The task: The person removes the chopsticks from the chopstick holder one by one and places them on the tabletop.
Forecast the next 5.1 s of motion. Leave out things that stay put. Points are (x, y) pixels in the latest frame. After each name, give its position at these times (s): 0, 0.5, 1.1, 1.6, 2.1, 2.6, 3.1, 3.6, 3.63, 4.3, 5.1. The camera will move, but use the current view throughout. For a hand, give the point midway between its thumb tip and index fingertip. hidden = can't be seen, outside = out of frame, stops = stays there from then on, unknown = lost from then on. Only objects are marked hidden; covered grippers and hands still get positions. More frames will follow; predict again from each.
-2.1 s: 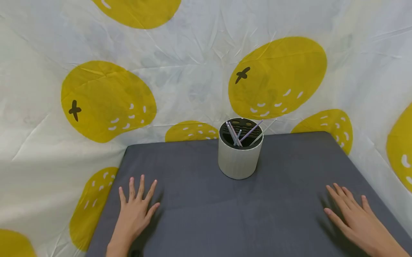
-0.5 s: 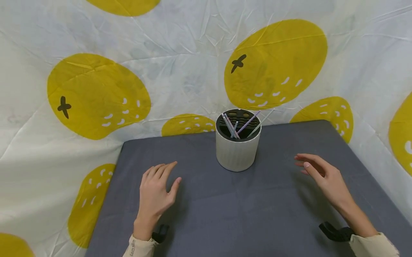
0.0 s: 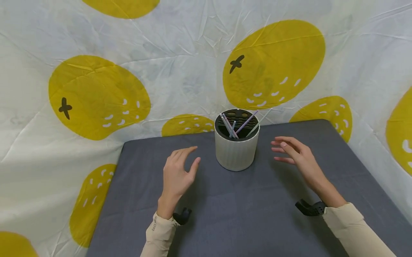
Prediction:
light blue chopstick: (233, 128) (233, 128) (233, 128) (233, 128) (228, 124) (219, 112) (197, 107) (192, 115) (192, 117) (201, 153) (207, 166)
left hand: (203, 154) (217, 142) (233, 136) (235, 136) (232, 130) (224, 115) (202, 107) (192, 110) (192, 111) (203, 144) (210, 160)
right hand: (282, 142) (268, 128) (262, 124) stops

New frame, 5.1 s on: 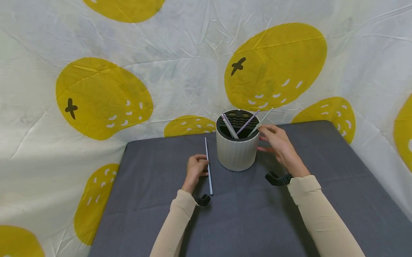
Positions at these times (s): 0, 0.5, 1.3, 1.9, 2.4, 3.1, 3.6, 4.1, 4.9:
purple chopstick: hidden hidden hidden hidden hidden (227, 126) (225, 123) (221, 119) (204, 114)
left hand: (212, 160) (214, 161) (214, 159) (220, 143) (229, 132) (234, 130) (232, 127) (227, 118) (203, 106)

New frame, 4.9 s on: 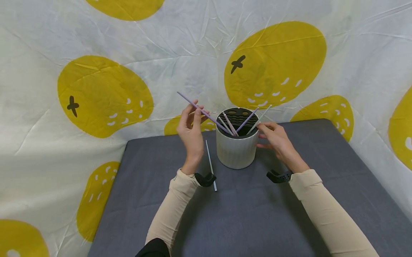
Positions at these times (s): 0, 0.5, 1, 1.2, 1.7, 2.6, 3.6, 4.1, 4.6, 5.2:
purple chopstick: (204, 113) (187, 111) (197, 134) (198, 139) (197, 153) (202, 164) (204, 165) (204, 168) stops
left hand: (203, 105) (183, 102) (193, 115) (196, 121) (198, 138) (205, 151) (207, 153) (208, 147) (220, 135) (234, 132)

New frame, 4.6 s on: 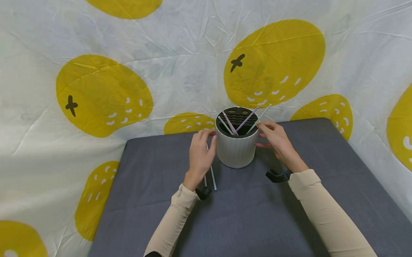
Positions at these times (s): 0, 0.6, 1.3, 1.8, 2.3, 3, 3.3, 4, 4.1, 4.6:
pale green chopstick: (225, 126) (225, 126) (222, 119) (215, 120) (201, 121) (191, 135) (192, 146) (195, 161) (195, 162) (196, 166)
left hand: (220, 134) (234, 131) (228, 120) (220, 117) (204, 117) (191, 122) (195, 132) (198, 152) (198, 153) (199, 157)

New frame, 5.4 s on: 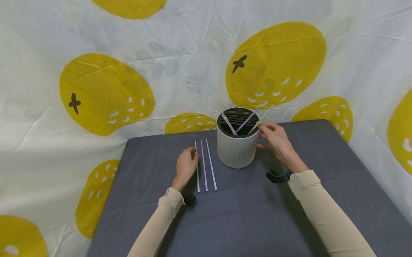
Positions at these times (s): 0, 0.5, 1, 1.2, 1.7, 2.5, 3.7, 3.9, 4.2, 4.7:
pink chopstick: hidden (229, 124) (229, 124) (229, 124) (230, 124) (224, 120) (199, 107) (187, 107) (183, 118) (180, 142)
left hand: (201, 152) (219, 136) (228, 123) (231, 122) (233, 123) (226, 117) (187, 96) (178, 93) (177, 101) (177, 122)

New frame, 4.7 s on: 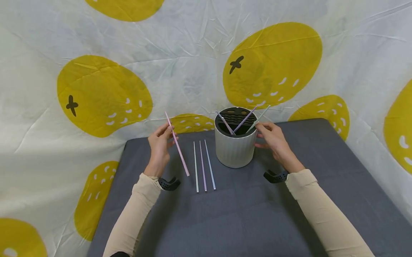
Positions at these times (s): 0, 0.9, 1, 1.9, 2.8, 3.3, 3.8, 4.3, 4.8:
pink chopstick: (177, 143) (186, 166) (186, 165) (189, 166) (186, 175) stops
pink chopstick: (227, 126) (227, 126) (227, 126) (227, 126) (227, 126) (227, 126) (227, 124) (219, 119) (196, 110)
left hand: (175, 123) (188, 147) (188, 148) (192, 149) (207, 139) (228, 134) (234, 130) (223, 118) (197, 104)

